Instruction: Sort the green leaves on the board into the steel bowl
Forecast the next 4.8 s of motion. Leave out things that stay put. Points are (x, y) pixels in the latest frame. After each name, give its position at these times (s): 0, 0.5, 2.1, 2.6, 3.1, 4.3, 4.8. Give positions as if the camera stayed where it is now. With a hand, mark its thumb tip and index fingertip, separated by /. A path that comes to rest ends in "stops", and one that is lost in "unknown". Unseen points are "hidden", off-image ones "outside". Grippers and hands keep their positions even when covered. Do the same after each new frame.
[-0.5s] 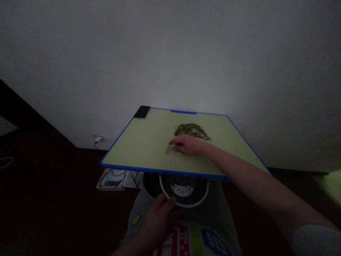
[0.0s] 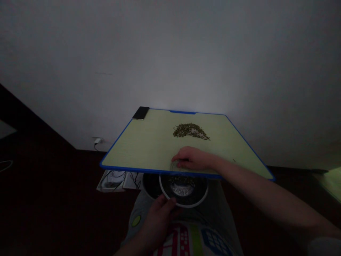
steel bowl with pale grains: (183, 188) (184, 187) (210, 185) stops
steel bowl with green leaves: (152, 185) (152, 185) (152, 185) (152, 185) (152, 185) (164, 188) (168, 193)
clear plastic scraper: (176, 166) (189, 168) (219, 141) (218, 143) (218, 143) (215, 134) (209, 127)
left hand: (179, 197)/(179, 194) (177, 196)/(177, 194) (199, 189)/(199, 183) (199, 191)/(200, 190) (149, 194)/(148, 198) (157, 200)/(154, 197) (158, 203)/(157, 199)
right hand: (178, 165)/(171, 162) (193, 168)/(187, 163) (222, 141)/(218, 138) (222, 142)/(219, 138) (223, 141)/(219, 137) (219, 132)/(216, 130) (213, 125)/(209, 123)

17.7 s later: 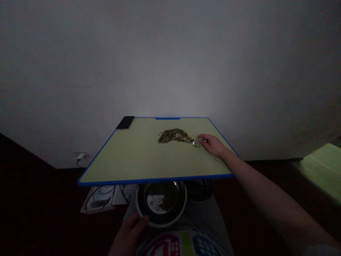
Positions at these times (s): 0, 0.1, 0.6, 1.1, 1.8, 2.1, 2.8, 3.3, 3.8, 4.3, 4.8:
clear plastic scraper: (197, 142) (197, 142) (198, 141) (197, 140) (196, 139) (196, 139) (195, 139) (194, 140) (190, 144) (183, 154) (179, 162)
small bunch of green leaves: (196, 146) (196, 146) (196, 146) (196, 146) (196, 146) (196, 146) (196, 146) (196, 146) (189, 148) (182, 159) (177, 166)
right hand: (200, 141)/(197, 138) (200, 141)/(197, 138) (201, 141)/(198, 137) (200, 140)/(197, 137) (198, 139)/(195, 136) (198, 139)/(195, 136) (196, 140)/(194, 137) (195, 140)/(193, 137) (193, 143)/(192, 141) (185, 152)/(185, 149) (181, 157)/(182, 156)

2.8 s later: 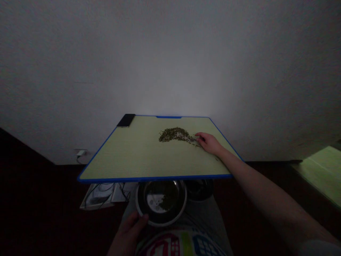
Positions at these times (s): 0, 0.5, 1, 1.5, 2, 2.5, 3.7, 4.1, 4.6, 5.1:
clear plastic scraper: (196, 139) (195, 140) (191, 144) (184, 153) (179, 161) (172, 169) (161, 153) (156, 169) (157, 177) (191, 151)
small bunch of green leaves: (195, 144) (195, 144) (190, 147) (182, 158) (177, 165) (168, 173) (161, 175) (159, 176) hidden hidden
left hand: (149, 212)/(149, 213) (149, 211)/(150, 212) (152, 211)/(154, 208) (153, 208)/(156, 209) (155, 209)/(157, 206) (154, 209)/(156, 204) (152, 208)/(155, 204) (152, 209)/(154, 205) (153, 209)/(155, 203) (152, 208)/(153, 207)
right hand: (197, 139)/(195, 136) (196, 139)/(194, 136) (194, 142)/(193, 140) (186, 151)/(185, 149) (181, 157)/(183, 155) (176, 165)/(176, 164) (164, 153)/(160, 149) (158, 167)/(153, 163) (160, 178)/(155, 174) (193, 147)/(191, 144)

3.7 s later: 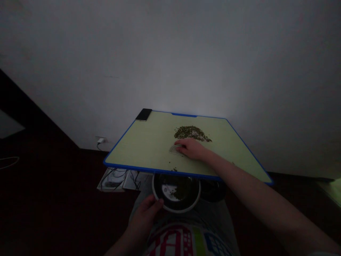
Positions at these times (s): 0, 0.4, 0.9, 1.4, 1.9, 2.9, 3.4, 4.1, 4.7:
clear plastic scraper: (175, 149) (169, 163) (171, 171) (205, 150) (210, 141) (210, 141) (210, 141) stops
right hand: (178, 149)/(174, 145) (172, 162)/(167, 157) (173, 172)/(168, 167) (207, 147)/(205, 144) (211, 142)/(211, 140) (210, 142)/(210, 139) stops

